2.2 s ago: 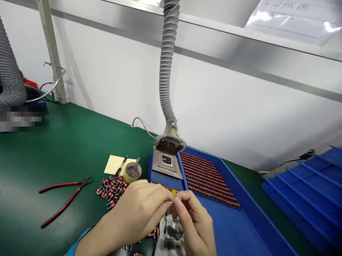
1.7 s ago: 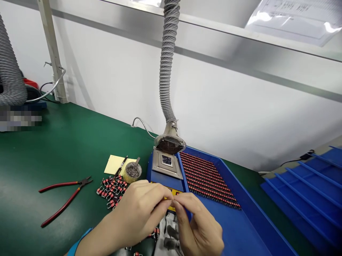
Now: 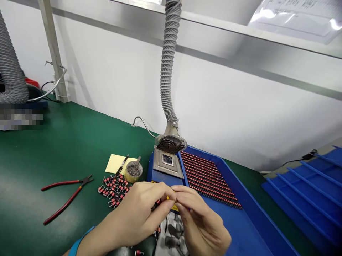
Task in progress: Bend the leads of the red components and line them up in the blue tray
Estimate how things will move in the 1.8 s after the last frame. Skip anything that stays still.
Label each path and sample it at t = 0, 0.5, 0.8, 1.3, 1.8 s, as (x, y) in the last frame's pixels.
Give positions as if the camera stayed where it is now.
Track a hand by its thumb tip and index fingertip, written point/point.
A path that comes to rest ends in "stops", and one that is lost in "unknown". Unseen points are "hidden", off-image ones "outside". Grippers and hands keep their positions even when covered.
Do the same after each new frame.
red and black coil component with metal leads: (159, 203) (158, 201) (157, 201) (166, 188) (156, 191)
left hand: (170, 197)/(173, 205) (172, 197)/(172, 208) (172, 198)/(171, 209) (175, 199)/(176, 169) (162, 172)/(160, 179)
right hand: (176, 203)/(176, 200) (174, 203)/(176, 198) (200, 195)/(194, 203) (175, 191)/(172, 181) (162, 193)/(163, 188)

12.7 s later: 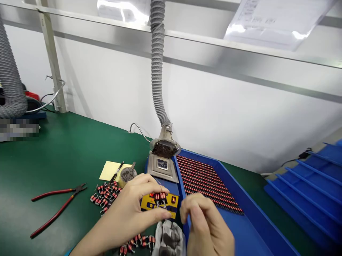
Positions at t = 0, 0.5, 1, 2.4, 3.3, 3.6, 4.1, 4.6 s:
red and black coil component with metal leads: (160, 197) (148, 194) (151, 186) (152, 200) (144, 192) (144, 193) (144, 197) hidden
left hand: (168, 211)/(172, 199) (156, 181)/(156, 184) (157, 189)/(159, 168) (160, 211)/(165, 184) (157, 191)/(156, 203) (158, 190)/(156, 201) (156, 193)/(158, 203) (154, 196)/(158, 205)
right hand: (186, 203)/(180, 213) (152, 191)/(155, 191) (157, 187)/(158, 183) (161, 190)/(158, 202) (158, 193)/(156, 199) (159, 194)/(158, 200) (164, 202)/(160, 195) (170, 199)/(164, 198)

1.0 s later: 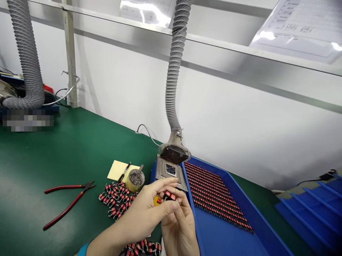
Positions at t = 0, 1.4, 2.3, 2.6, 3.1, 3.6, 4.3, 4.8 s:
red and black coil component with metal leads: (169, 196) (170, 212) (162, 202) (162, 203) (162, 208) hidden hidden (163, 214)
left hand: (177, 201)/(176, 178) (180, 225)/(184, 197) (178, 203)/(176, 216) (178, 203)/(176, 215) (176, 206)/(177, 217) (174, 209)/(177, 218) (176, 209)/(181, 219) (175, 208)/(180, 216)
right hand: (176, 199)/(176, 194) (180, 203)/(177, 215) (177, 205)/(175, 211) (178, 207)/(176, 213) (183, 216)/(183, 210) (192, 215)/(186, 213) (182, 216)/(181, 213) (184, 215)/(184, 212)

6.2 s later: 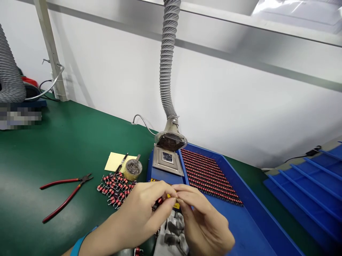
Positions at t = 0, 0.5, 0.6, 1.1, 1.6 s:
red and black coil component with metal leads: (159, 201) (159, 200) (160, 200) (160, 180) (155, 186)
left hand: (171, 195)/(175, 204) (173, 197)/(172, 209) (174, 199)/(174, 211) (172, 189)/(169, 164) (161, 170)/(161, 177)
right hand: (178, 200)/(177, 198) (177, 200)/(176, 196) (183, 197)/(180, 201) (175, 188)/(171, 187) (159, 190)/(160, 184)

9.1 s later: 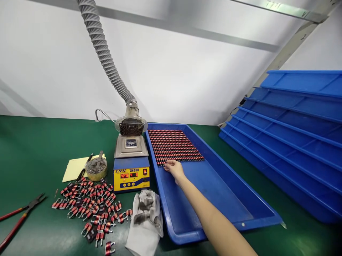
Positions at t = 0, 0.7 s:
right hand: (165, 159)/(164, 159) (172, 155)/(173, 157)

